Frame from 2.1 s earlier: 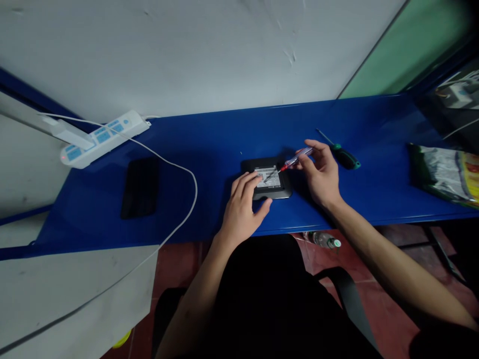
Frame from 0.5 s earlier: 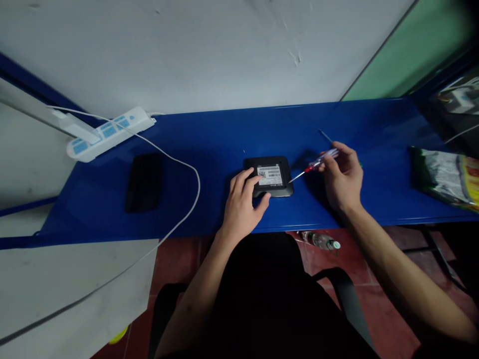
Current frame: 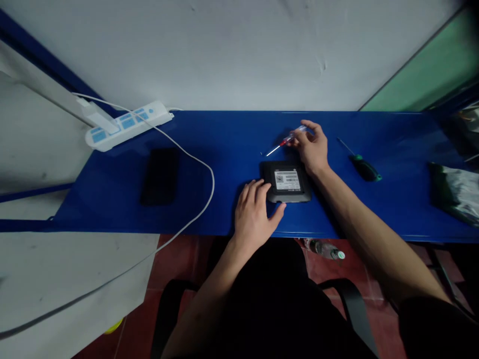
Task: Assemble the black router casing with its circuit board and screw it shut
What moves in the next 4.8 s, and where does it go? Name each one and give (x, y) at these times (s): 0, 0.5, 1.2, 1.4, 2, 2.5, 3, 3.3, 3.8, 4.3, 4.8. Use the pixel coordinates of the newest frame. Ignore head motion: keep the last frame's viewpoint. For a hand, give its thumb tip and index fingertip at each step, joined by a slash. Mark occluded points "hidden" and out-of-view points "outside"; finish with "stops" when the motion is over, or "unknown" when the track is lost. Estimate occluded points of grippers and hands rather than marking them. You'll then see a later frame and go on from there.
screwdriver with clear purple and red handle: (290, 139) (287, 139) (296, 141) (295, 146) (299, 157) (297, 158) (297, 159) (297, 159) (297, 157) stops
right hand: (293, 130)/(300, 123) (290, 134)/(299, 126) (303, 134)/(307, 127) (300, 139)/(305, 131) (304, 149)/(307, 140) (300, 153)/(304, 142) (299, 153)/(303, 143) (300, 153)/(303, 143) (300, 154)/(302, 142) (303, 150)/(307, 140) (303, 149)/(307, 139)

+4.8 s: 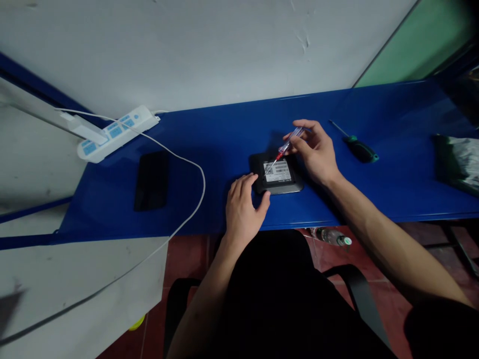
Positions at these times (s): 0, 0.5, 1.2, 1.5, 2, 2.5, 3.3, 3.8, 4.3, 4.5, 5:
screwdriver with clear purple and red handle: (287, 145) (288, 144) (293, 139) (294, 138) (313, 125) (317, 124) (316, 128) stops
left hand: (266, 192)/(260, 176) (255, 183)/(261, 182) (260, 180)/(268, 180) (261, 181)/(266, 172) (265, 193)/(260, 173) stops
right hand: (289, 137)/(293, 126) (289, 137)/(293, 127) (297, 130)/(301, 118) (297, 130)/(301, 118) (319, 122)/(329, 102) (320, 123)/(333, 98) (329, 120)/(332, 98) (327, 119)/(331, 102) (332, 119)/(336, 94) stops

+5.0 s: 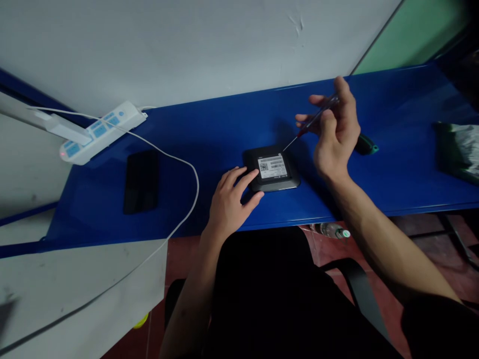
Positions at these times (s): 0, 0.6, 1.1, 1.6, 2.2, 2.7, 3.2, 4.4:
screwdriver with clear purple and red handle: (313, 120) (313, 117) (312, 120) (317, 120) (318, 139) stops
right hand: (328, 109)/(338, 78) (333, 113)/(337, 78) (316, 113)/(330, 89) (317, 114)/(330, 89) (317, 133)/(335, 107) (330, 129)/(334, 107) (329, 130)/(332, 108) (338, 127)/(332, 107)

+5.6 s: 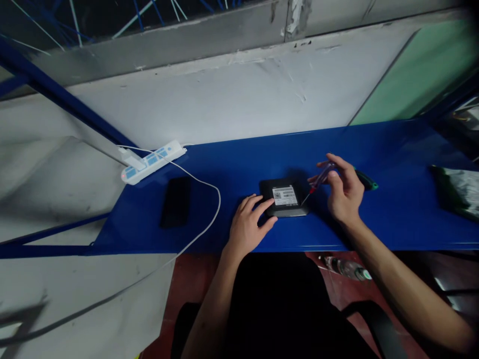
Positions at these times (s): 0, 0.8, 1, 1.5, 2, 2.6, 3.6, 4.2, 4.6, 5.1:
screwdriver with clear purple and red handle: (319, 181) (289, 173) stops
right hand: (329, 172)/(328, 156) (291, 166)/(294, 150) (286, 169)/(290, 155) (298, 169)/(293, 155) (295, 169)/(292, 154) (296, 170)/(293, 153) (294, 171)/(289, 157) (291, 172)/(290, 153) (295, 171)/(290, 150) (284, 177)/(287, 156)

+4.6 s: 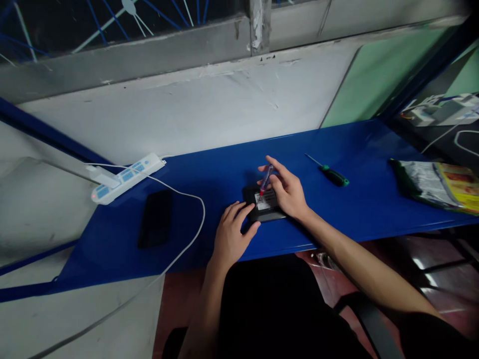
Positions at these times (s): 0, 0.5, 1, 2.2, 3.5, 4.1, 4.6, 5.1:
screwdriver with clear purple and red handle: (266, 181) (267, 182) (287, 161) stops
right hand: (271, 176)/(265, 157) (261, 182)/(263, 163) (283, 154)/(289, 138) (293, 146)/(296, 145) (294, 146)/(293, 145) stops

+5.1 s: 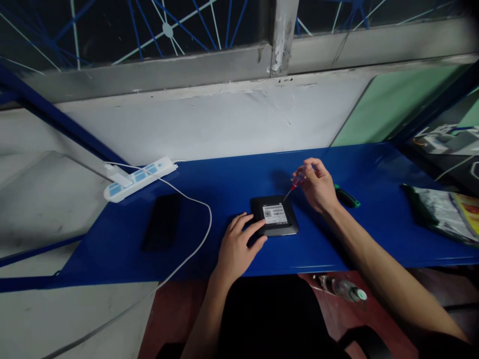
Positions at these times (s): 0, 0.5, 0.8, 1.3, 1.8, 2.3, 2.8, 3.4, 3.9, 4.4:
screwdriver with clear purple and red handle: (299, 178) (296, 176) (302, 175) (290, 192) (299, 196) (296, 195) (297, 195) (299, 196) stops
right hand: (307, 165)/(305, 163) (295, 170)/(298, 159) (301, 167)/(307, 152) (286, 187)/(286, 174) (302, 184)/(303, 179) (304, 181)/(299, 179) (306, 180)/(299, 177) (304, 185)/(305, 180) (307, 183)/(303, 180) (306, 188)/(306, 183)

